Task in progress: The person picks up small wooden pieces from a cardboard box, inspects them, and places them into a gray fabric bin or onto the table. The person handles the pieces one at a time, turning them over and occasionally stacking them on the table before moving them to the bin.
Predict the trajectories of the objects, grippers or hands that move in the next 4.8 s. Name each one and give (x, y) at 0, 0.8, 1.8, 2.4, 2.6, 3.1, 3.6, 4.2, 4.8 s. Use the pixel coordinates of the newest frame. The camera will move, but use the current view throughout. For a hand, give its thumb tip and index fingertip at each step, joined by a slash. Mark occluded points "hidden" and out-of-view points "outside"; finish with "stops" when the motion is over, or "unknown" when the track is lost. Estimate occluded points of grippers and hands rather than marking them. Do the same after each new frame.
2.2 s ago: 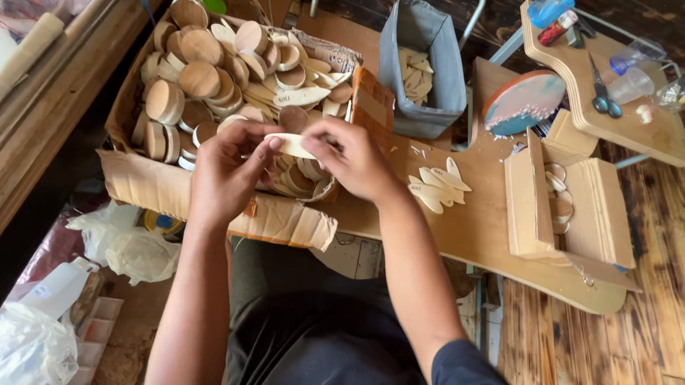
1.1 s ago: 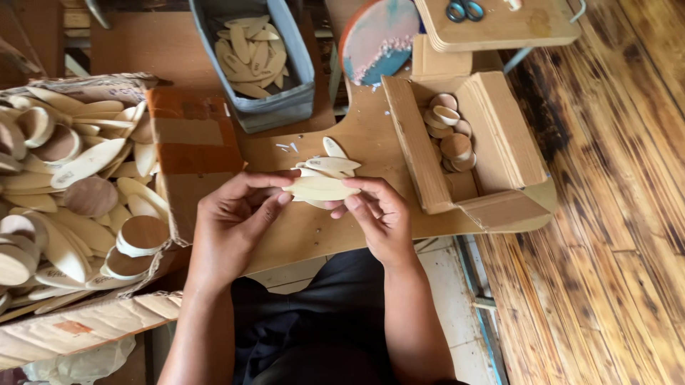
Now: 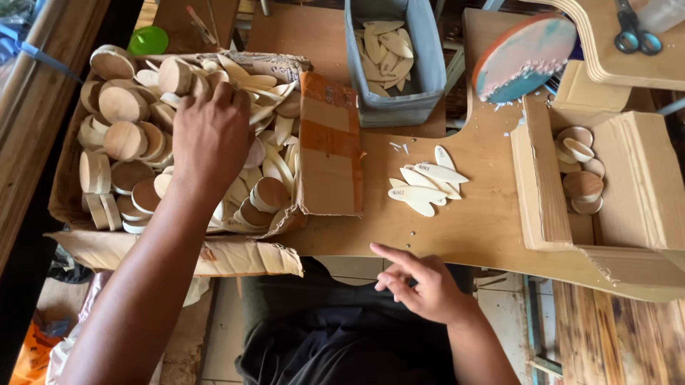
pale surfboard-shaped wooden piece: hidden hidden (268, 93) (318, 184) (331, 189) (432, 64) hidden hidden hidden
pale surfboard-shaped wooden piece: hidden hidden hidden hidden hidden hidden hidden (269, 139) (262, 181)
pale surfboard-shaped wooden piece: hidden hidden hidden hidden hidden hidden hidden (262, 119) (193, 164)
left hand: (250, 133)/(240, 107) (355, 198)/(362, 187) (278, 207)/(280, 185) (284, 188)/(289, 176) (299, 199)/(302, 182) (290, 191)/(301, 175) (283, 197)/(297, 196) (242, 173)/(230, 146) (180, 184)/(188, 177)
right hand: (384, 277)/(372, 247) (403, 196)/(394, 188) (277, 97)/(278, 98) (349, 184)/(340, 177) (361, 193)/(356, 185) (455, 79)/(443, 86) (272, 115)/(273, 110) (303, 123)/(297, 125) (299, 184)/(294, 186)

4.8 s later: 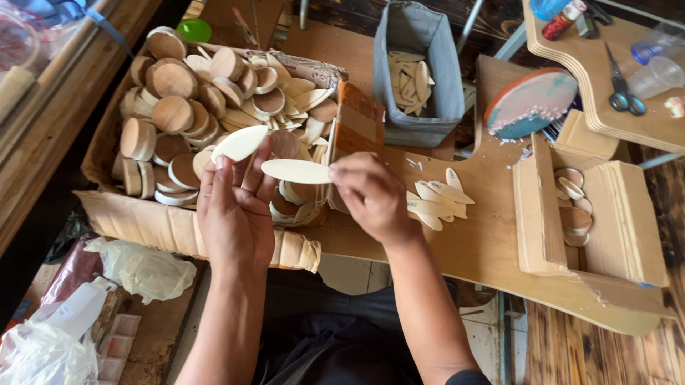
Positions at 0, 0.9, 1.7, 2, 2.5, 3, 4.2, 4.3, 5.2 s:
pale surfboard-shaped wooden piece: (298, 171) (456, 196) (448, 208) (448, 208) (448, 208) (448, 208) hidden hidden hidden
pale surfboard-shaped wooden piece: (240, 144) (284, 144) (396, 228) (401, 239) (404, 244) (456, 189) hidden hidden hidden
pale surfboard-shaped wooden piece: hidden hidden hidden hidden hidden hidden (345, 136) (366, 173) (449, 141)
left hand: (225, 160)/(232, 155) (263, 161)/(270, 153) (367, 226)/(387, 233) (379, 229)/(379, 241) (391, 249)/(381, 243) (349, 197)/(343, 206) (325, 128)/(324, 112) (346, 171)/(346, 156) (358, 201)/(362, 170)
right hand: (331, 179)/(328, 180) (474, 219)/(466, 232) (414, 236)/(415, 217) (422, 247)/(422, 235) (435, 250)/(431, 250) (482, 201)/(471, 210) (411, 210)/(416, 185) (399, 214)/(413, 177) (464, 168)/(474, 153)

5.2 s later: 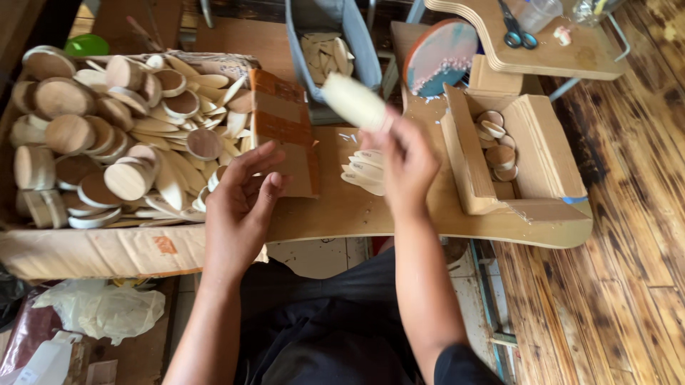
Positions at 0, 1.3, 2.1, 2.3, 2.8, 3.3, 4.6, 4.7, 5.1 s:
pale surfboard-shaped wooden piece: hidden (175, 129) (193, 158) (196, 168) (318, 55) hidden hidden hidden hidden
pale surfboard-shaped wooden piece: hidden (155, 180) (185, 204) (192, 206) (200, 184) (183, 171) hidden hidden hidden
left hand: (278, 179)/(277, 148) (140, 191)/(133, 171) (156, 184)/(157, 166) (166, 183)/(155, 161) (165, 173)/(163, 156) (140, 182)/(146, 160) (180, 188)/(192, 223) (174, 188)/(187, 221) (147, 178)/(143, 169)
right hand: (376, 127)/(382, 111) (196, 122)/(207, 134) (212, 170)/(196, 159) (213, 178)/(195, 164) (341, 63)/(360, 47) (213, 178)/(200, 165) (170, 140)/(164, 136) (166, 140)/(168, 134) (211, 128)/(208, 131)

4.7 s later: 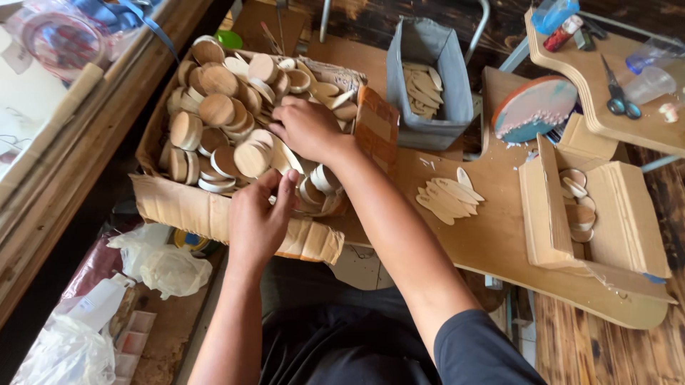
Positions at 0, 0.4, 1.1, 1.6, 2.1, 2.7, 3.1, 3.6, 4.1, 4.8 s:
pale surfboard-shaped wooden piece: hidden (302, 117) (306, 152) (347, 135) hidden hidden hidden hidden hidden hidden
pale surfboard-shaped wooden piece: hidden hidden hidden hidden hidden (307, 155) (318, 159) (430, 81) hidden hidden
left hand: (293, 171)/(292, 202) (277, 158)/(271, 149) (296, 162)/(288, 131) (280, 155)/(293, 157) (258, 161)/(270, 168) (284, 158)/(287, 139) (298, 174)/(288, 140) (252, 164)/(257, 149) (240, 149)/(252, 149) (271, 153)/(277, 138)
right hand: (274, 129)/(276, 125) (326, 127)/(322, 129) (331, 163)/(325, 146) (375, 146)/(371, 144) (387, 115)/(384, 110) (309, 151)/(304, 154) (335, 166)/(330, 146) (446, 96)/(468, 68) (293, 164)/(296, 152) (339, 148)/(333, 141)

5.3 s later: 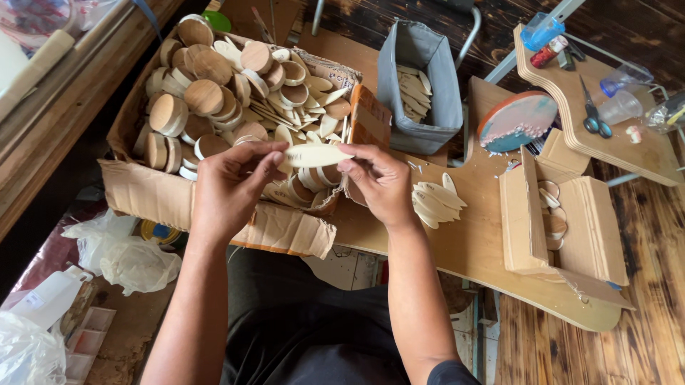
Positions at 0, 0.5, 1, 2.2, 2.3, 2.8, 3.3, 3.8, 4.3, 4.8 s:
pale surfboard-shaped wooden piece: hidden (314, 154) (314, 153) (315, 161) (376, 128) hidden hidden hidden hidden hidden
pale surfboard-shaped wooden piece: hidden (284, 143) (284, 143) (284, 143) (284, 143) (284, 143) (288, 132) (302, 164) (362, 199) (451, 198)
left hand: (280, 156)/(285, 144) (264, 147)/(269, 133) (260, 141)/(266, 132) (277, 155)/(280, 156) (273, 153)/(276, 137) (255, 149)/(254, 136) (254, 143)/(251, 132) (284, 162)/(288, 152) (343, 184)/(345, 172) (284, 127)/(297, 115)
right hand: (340, 162)/(340, 150) (412, 107)/(415, 98) (328, 156)/(330, 151) (348, 162)/(340, 155) (394, 149)/(388, 140) (367, 124)/(364, 117) (287, 150)/(298, 147) (317, 170)/(308, 161) (382, 212)/(380, 194) (451, 224)/(462, 205)

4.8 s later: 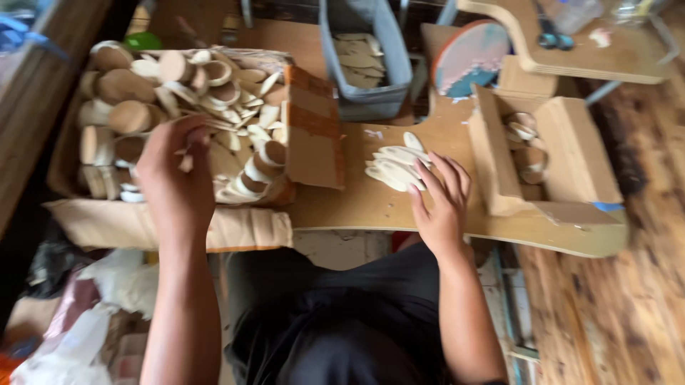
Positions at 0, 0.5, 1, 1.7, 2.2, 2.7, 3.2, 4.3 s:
pale surfboard-shaped wooden piece: hidden hidden (311, 186) (354, 218) (388, 166) hidden hidden hidden
pale surfboard-shaped wooden piece: hidden hidden hidden hidden hidden hidden (241, 120) (309, 192)
left hand: (192, 130)/(200, 114) (224, 130)/(219, 125) (275, 191)/(280, 197) (335, 204)/(344, 202) (323, 209)/(329, 192) (237, 165)/(247, 158) (222, 126)/(226, 113) (285, 200)/(284, 181)
right hand: (409, 184)/(413, 163) (395, 224)/(393, 207) (364, 226)/(363, 203) (378, 227)/(371, 228) (407, 188)/(400, 169) (388, 100)/(399, 74) (369, 157)/(365, 136) (336, 202)/(328, 181)

